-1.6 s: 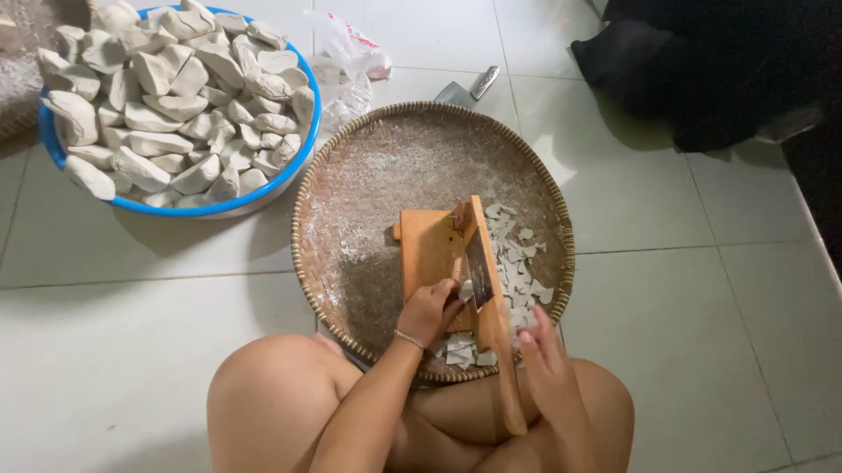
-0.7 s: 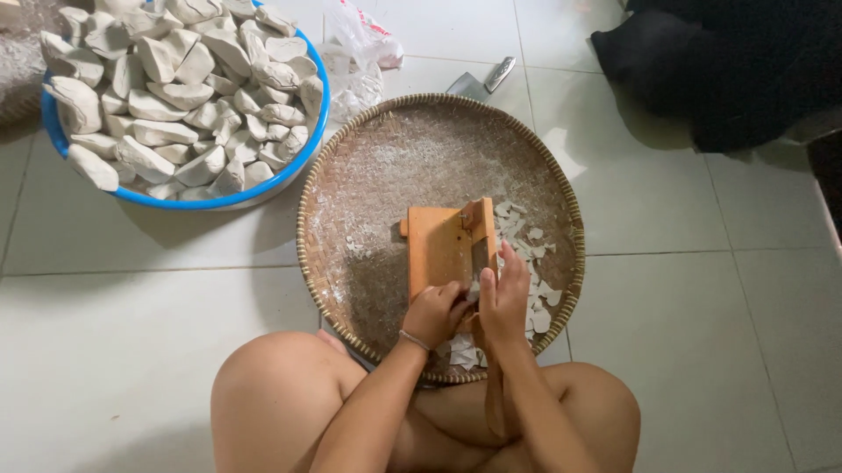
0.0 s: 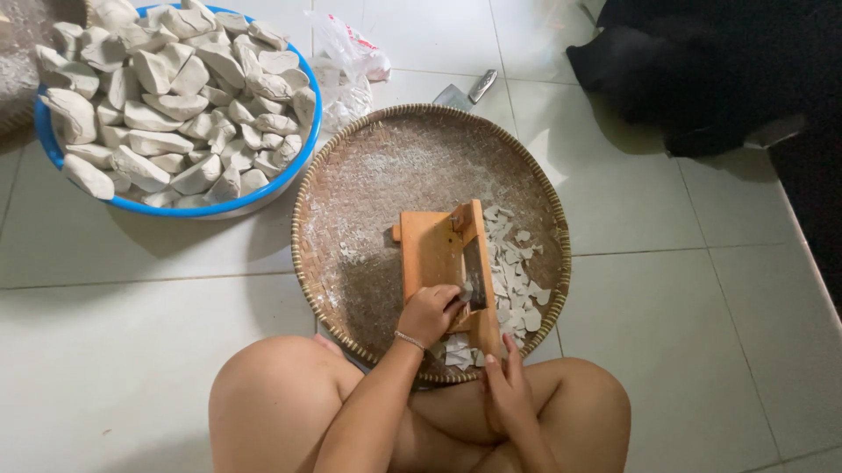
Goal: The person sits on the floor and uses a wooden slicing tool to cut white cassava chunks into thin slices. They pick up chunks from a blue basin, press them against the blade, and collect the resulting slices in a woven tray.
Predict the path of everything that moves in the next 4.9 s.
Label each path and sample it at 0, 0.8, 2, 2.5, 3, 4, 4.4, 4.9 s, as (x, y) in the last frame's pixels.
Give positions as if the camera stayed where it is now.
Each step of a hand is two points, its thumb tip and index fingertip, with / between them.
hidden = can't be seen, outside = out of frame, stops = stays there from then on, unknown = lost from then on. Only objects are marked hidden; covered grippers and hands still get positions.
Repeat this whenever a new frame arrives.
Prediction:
right hand: (493, 356)/(506, 335) (491, 259)/(509, 230) (485, 362)/(504, 335) (510, 351)/(529, 316) (491, 264)/(508, 237) (489, 350)/(504, 334) (508, 357)/(526, 326) (520, 315)/(532, 287)

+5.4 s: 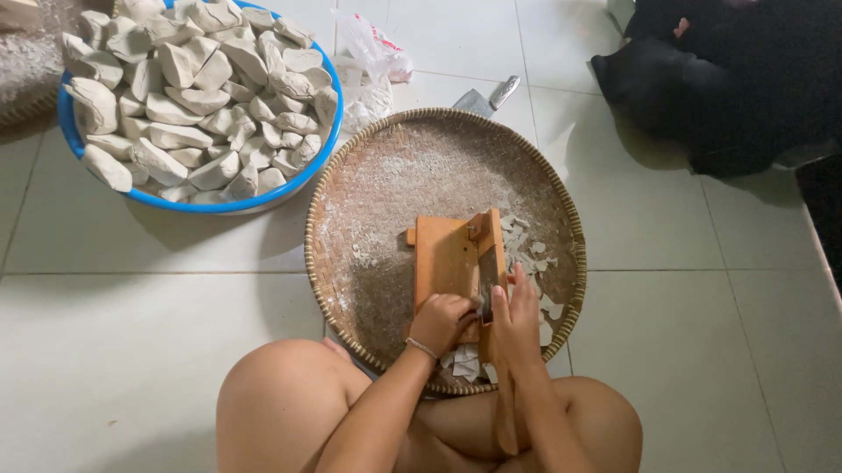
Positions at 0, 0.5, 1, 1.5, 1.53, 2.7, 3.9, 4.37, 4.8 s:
right hand: (498, 291)/(521, 264) (511, 335)/(524, 314) (515, 374)/(533, 346) (530, 345)/(545, 318) (531, 335)/(545, 308) (515, 341)/(520, 326) (507, 364)/(520, 334) (494, 366)/(500, 355) (489, 365)/(497, 361)

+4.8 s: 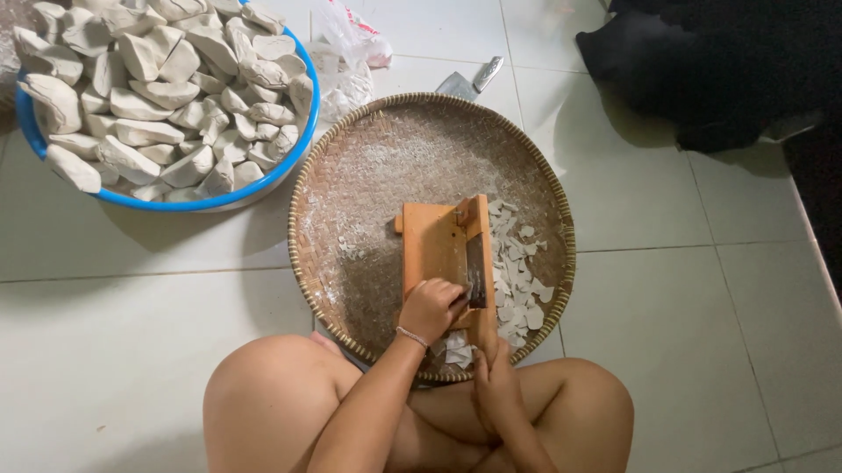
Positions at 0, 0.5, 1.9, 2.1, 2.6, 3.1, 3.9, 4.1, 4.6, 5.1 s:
left hand: (467, 301)/(464, 297) (470, 299)/(470, 292) (468, 298)/(468, 289) (470, 299)/(470, 290) (473, 295)/(461, 291) (461, 291)/(461, 278) (468, 304)/(466, 293) (468, 303)/(468, 294) (458, 298)/(466, 282) (508, 264)/(510, 248)

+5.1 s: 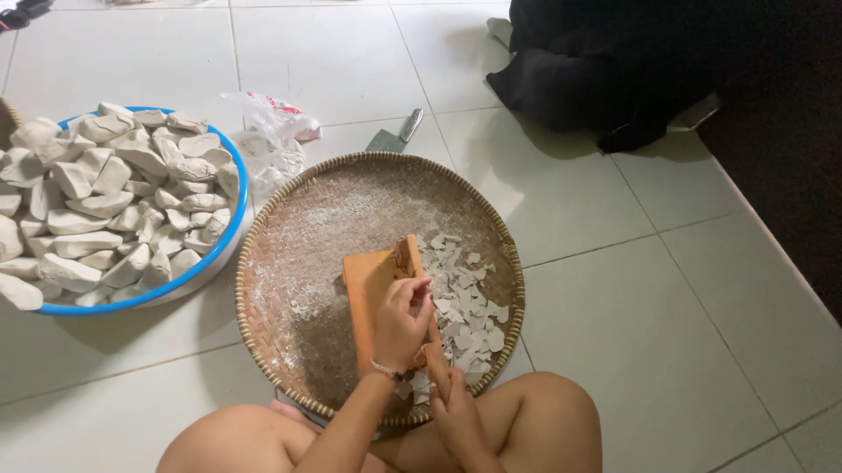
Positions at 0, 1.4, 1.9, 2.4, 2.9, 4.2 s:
pile of thin cassava slices: (463, 305) (463, 305) (463, 305) (458, 282) (465, 285) (458, 287)
left hand: (429, 294)/(430, 280) (402, 340)/(405, 323) (402, 344)/(407, 325) (407, 338)/(410, 330) (408, 340)/(409, 335) (360, 315)/(347, 335)
right hand: (436, 391)/(440, 377) (451, 317)/(427, 306) (455, 311)/(443, 302) (432, 346)/(423, 313) (435, 344)/(422, 311) (418, 356)/(405, 317)

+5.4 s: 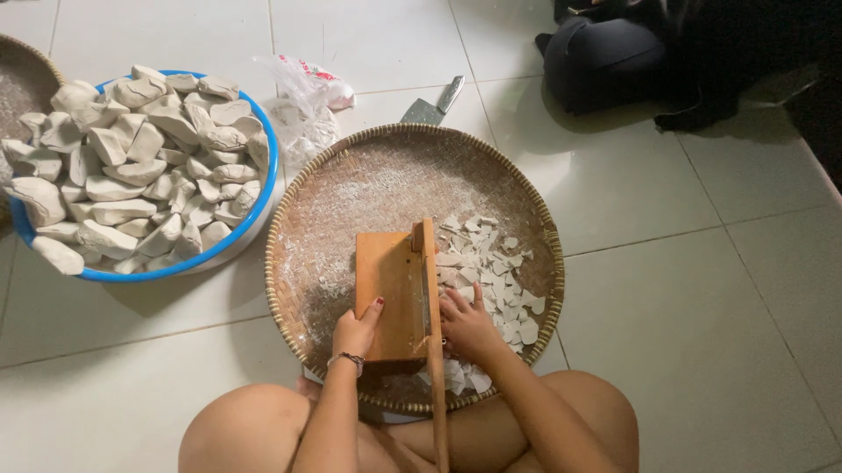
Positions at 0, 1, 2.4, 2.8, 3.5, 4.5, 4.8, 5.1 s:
wooden lever slicer: (404, 296) (403, 297) (410, 295) (404, 301) (389, 289) (355, 310) (310, 373) (310, 373)
long white cassava chunk: (121, 210) (121, 210) (121, 210) (121, 210) (121, 210) (162, 236) (256, 357) (355, 402)
left hand: (385, 299)/(372, 320) (387, 302)/(369, 323) (392, 297)/(376, 316) (376, 298)/(352, 302) (120, 237)/(116, 218) (165, 260)/(109, 226) (229, 383)/(222, 334) (329, 393)/(342, 394)
right hand: (447, 343)/(431, 315) (438, 339)/(428, 323) (450, 320)/(441, 296) (462, 349)/(454, 313) (463, 340)/(465, 328) (456, 338)/(456, 323) (475, 419)/(474, 392) (436, 442)/(439, 393)

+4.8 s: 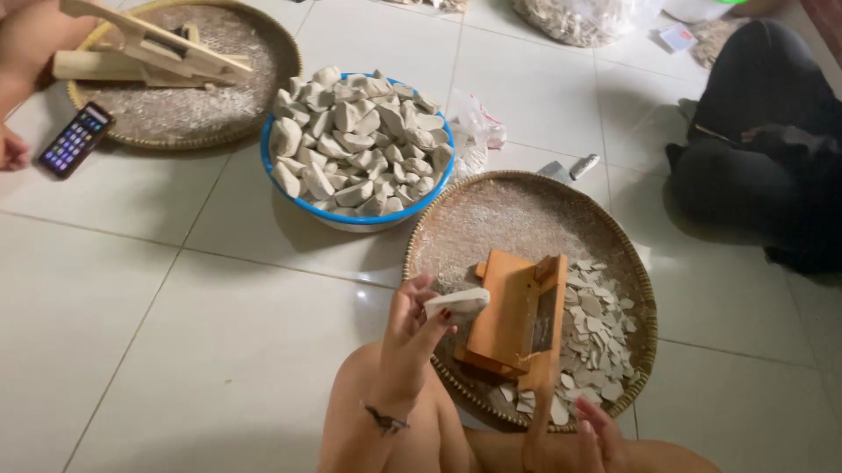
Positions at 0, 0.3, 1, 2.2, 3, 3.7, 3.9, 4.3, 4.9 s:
wooden lever slicer: (520, 318) (520, 318) (531, 306) (517, 315) (525, 313) (514, 293) (509, 291) (513, 282) (509, 287)
long white cassava chunk: (458, 302) (526, 361) (536, 328) (515, 333) (519, 337) (509, 315) stops
left hand: (443, 313)/(430, 279) (509, 345)/(515, 351) (527, 338)/(527, 325) (499, 331)/(512, 325) (504, 334)/(510, 320) (498, 315)/(500, 303) stops
right hand: (587, 422)/(585, 401) (580, 415)/(587, 377) (563, 356)/(554, 346) (543, 413)/(556, 404) (559, 410)/(560, 405) (550, 375)/(525, 398) (560, 366)/(551, 368) (543, 280)/(553, 268) (556, 358)/(561, 356)

